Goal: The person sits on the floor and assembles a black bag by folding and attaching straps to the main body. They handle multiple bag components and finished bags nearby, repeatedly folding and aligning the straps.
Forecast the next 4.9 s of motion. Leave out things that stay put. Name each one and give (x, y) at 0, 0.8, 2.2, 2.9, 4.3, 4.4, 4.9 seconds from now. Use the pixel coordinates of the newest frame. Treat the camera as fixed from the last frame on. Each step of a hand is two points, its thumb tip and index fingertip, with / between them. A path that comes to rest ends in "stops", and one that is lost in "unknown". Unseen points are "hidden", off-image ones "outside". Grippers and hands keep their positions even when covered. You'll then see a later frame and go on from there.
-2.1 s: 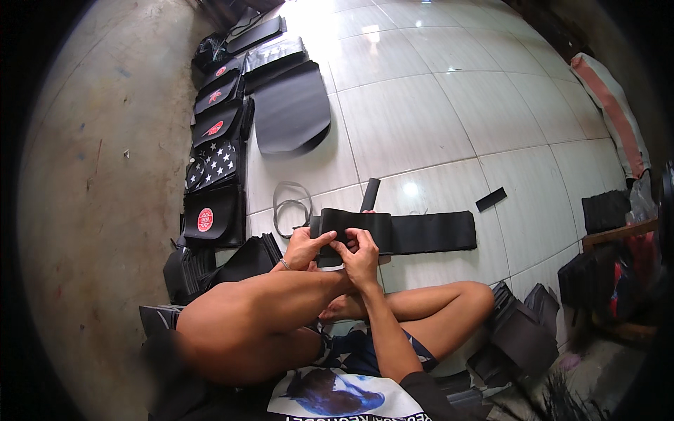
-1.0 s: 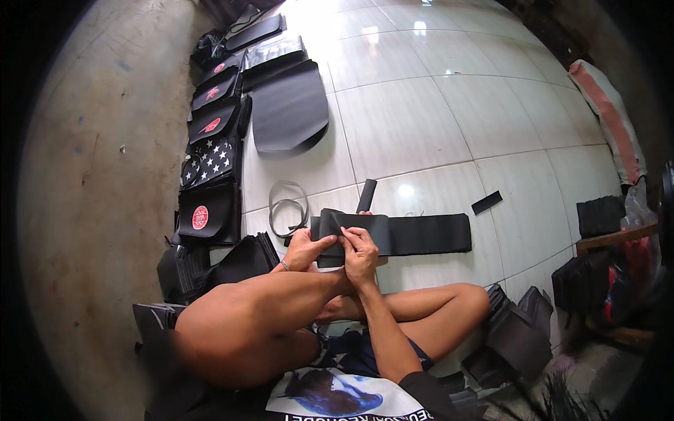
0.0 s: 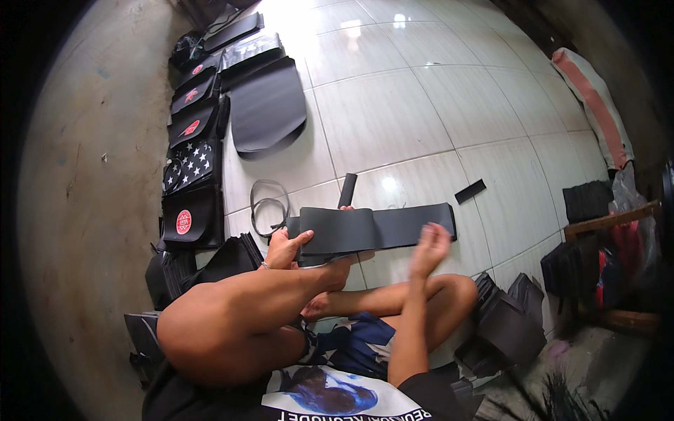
right hand: (429, 227)/(430, 224) (431, 227)/(438, 225) (440, 236)/(454, 231) (410, 229)/(419, 223) (320, 237)/(325, 226) stops

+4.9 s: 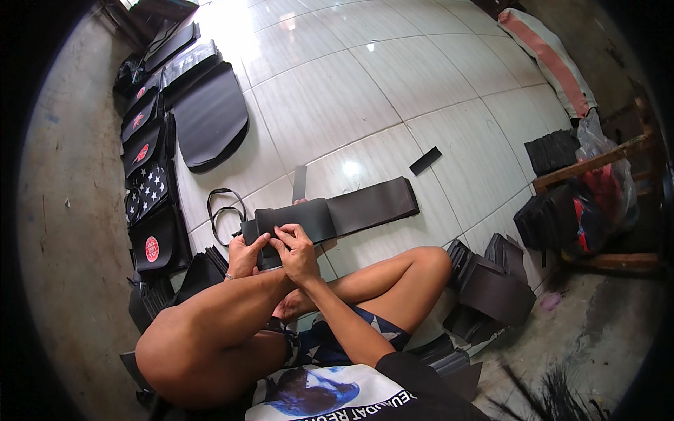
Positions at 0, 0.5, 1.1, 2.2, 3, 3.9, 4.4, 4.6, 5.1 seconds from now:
bundle of black leather strips: (293, 222) (279, 225) (288, 227) (288, 226) (288, 223) (273, 222) (271, 222) (272, 221) (287, 216)
brown leather strip: (371, 205) (371, 205) (366, 207) (360, 207) (359, 211) (358, 209) (378, 205) (416, 198) (482, 168)
left hand: (267, 235)/(267, 234) (262, 234)/(262, 233) (261, 232)/(261, 231) (262, 233)/(261, 230) (260, 228)/(260, 225) (250, 220)/(251, 220) (247, 218)/(247, 218) (248, 218)/(249, 217) (269, 210)/(271, 209)
right hand: (273, 240)/(276, 227) (277, 237)/(282, 224) (392, 205)/(407, 192) (386, 206)/(395, 196) (374, 212)/(378, 208) (402, 198)/(409, 190) (434, 194)/(437, 187) (467, 183)/(467, 176) (497, 168)/(491, 164)

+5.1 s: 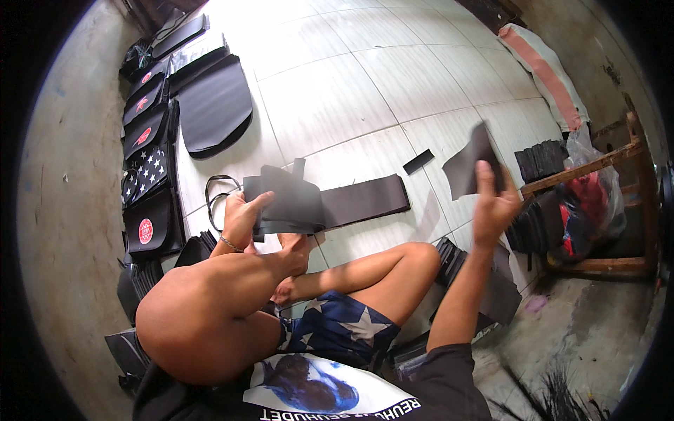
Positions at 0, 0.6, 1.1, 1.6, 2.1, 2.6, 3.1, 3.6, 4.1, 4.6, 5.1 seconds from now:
bundle of black leather strips: (286, 202) (268, 204) (242, 202) (235, 199) (227, 195) (232, 193) (278, 180) (304, 188) (297, 196) (290, 212) (261, 208)
brown leather strip: (472, 163) (369, 207) (362, 208) (343, 205) (343, 204) (355, 200) stops
left hand: (270, 195)/(271, 194) (246, 197)/(246, 195) (216, 190)/(215, 183) unknown
right hand: (485, 163)/(480, 160) (323, 229)/(330, 208) (323, 229)/(329, 209) (301, 237)/(299, 220) (328, 225)/(336, 202) (277, 241)/(289, 201) (296, 221)/(300, 210) (303, 223)/(307, 220) (330, 225)/(333, 207) (277, 214)/(282, 202) (243, 218)/(248, 196)

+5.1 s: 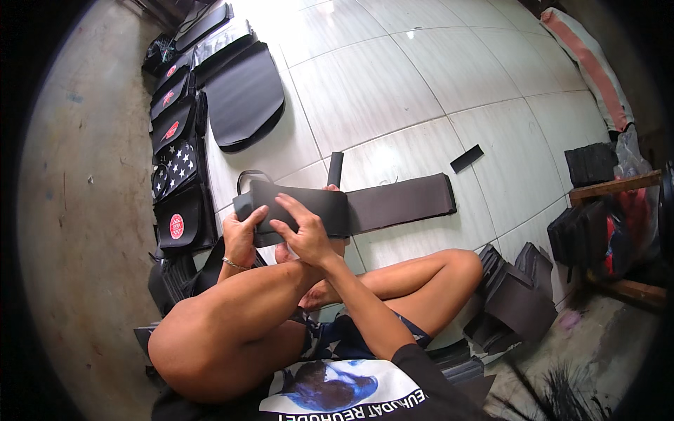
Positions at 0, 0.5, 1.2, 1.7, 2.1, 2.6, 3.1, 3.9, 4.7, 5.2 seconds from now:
bundle of black leather strips: (295, 210) (304, 206) (308, 206) (308, 206) (316, 205) (321, 208) (321, 211) (315, 215) (302, 214) (302, 209)
left hand: (265, 209)/(263, 205) (279, 202)/(278, 196) (292, 203)/(292, 198) (291, 205)/(290, 198) (297, 204)/(297, 201) (303, 214)/(299, 212) (303, 217)/(299, 217) (287, 216)/(285, 215) (267, 215)/(264, 212) (273, 205)/(271, 202)
right hand: (274, 223)/(280, 198) (350, 240)/(358, 211) (382, 200)/(387, 168) (400, 209)/(394, 173) (406, 210)/(405, 173) (302, 230)/(315, 212) (310, 221)/(312, 213) (423, 192)/(425, 189) (388, 212)/(410, 194) (404, 220)/(411, 215)

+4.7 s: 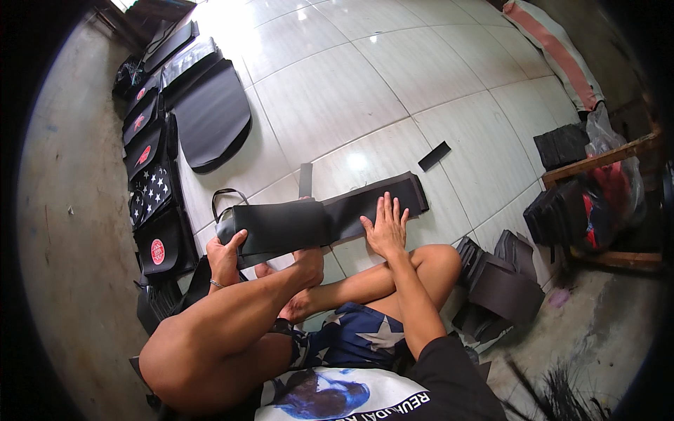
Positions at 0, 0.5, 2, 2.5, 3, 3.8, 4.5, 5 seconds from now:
bundle of black leather strips: (278, 227) (277, 222) (277, 216) (282, 214) (279, 214) (285, 217) (289, 225) (289, 227)
left hand: (244, 232)/(240, 229) (248, 222)/(246, 218) (253, 211)/(250, 209) (261, 214)/(258, 209) (253, 209)/(251, 205) (278, 221)/(277, 216) (274, 227)/(276, 225) (265, 218)/(274, 229)
right hand: (362, 217)/(382, 196) (378, 222)/(385, 217) (365, 220)/(362, 231) (365, 219)/(362, 231) (340, 244)/(335, 217) (277, 230)/(288, 208) (292, 222)/(294, 223) (281, 229)/(283, 231)

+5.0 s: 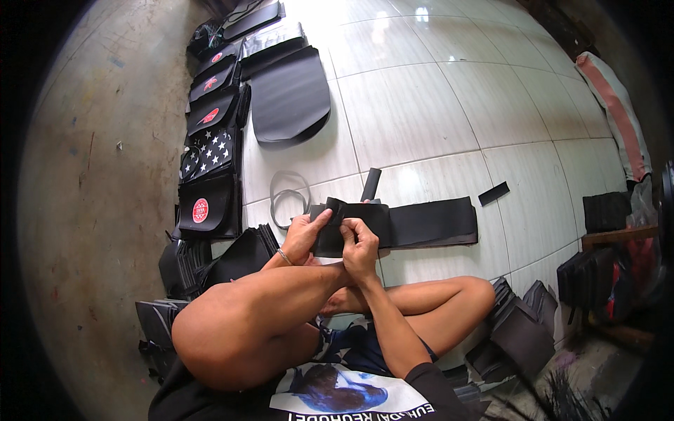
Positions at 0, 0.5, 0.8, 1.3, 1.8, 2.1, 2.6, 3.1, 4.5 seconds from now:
black leather strip: (352, 215) (429, 223) (432, 221) (432, 221) (432, 221) (432, 221) (432, 221) hidden hidden
black leather strip: hidden hidden hidden hidden hidden hidden (359, 219) (427, 222) (431, 223)
left hand: (328, 209)/(334, 222) (310, 209)/(314, 215) (318, 210)/(321, 218) (338, 223)/(336, 222) (338, 224)/(338, 221) (326, 216)/(325, 199) (335, 222)/(323, 232) (328, 221)/(326, 225) (326, 225)/(322, 226)
right hand: (343, 224)/(344, 226) (493, 220)/(489, 219) (361, 226)/(370, 215) (339, 233)/(346, 222) (358, 225)/(355, 225) (380, 220)/(374, 214) (336, 233)/(338, 226) (470, 219)/(469, 220) (337, 241)/(350, 226)

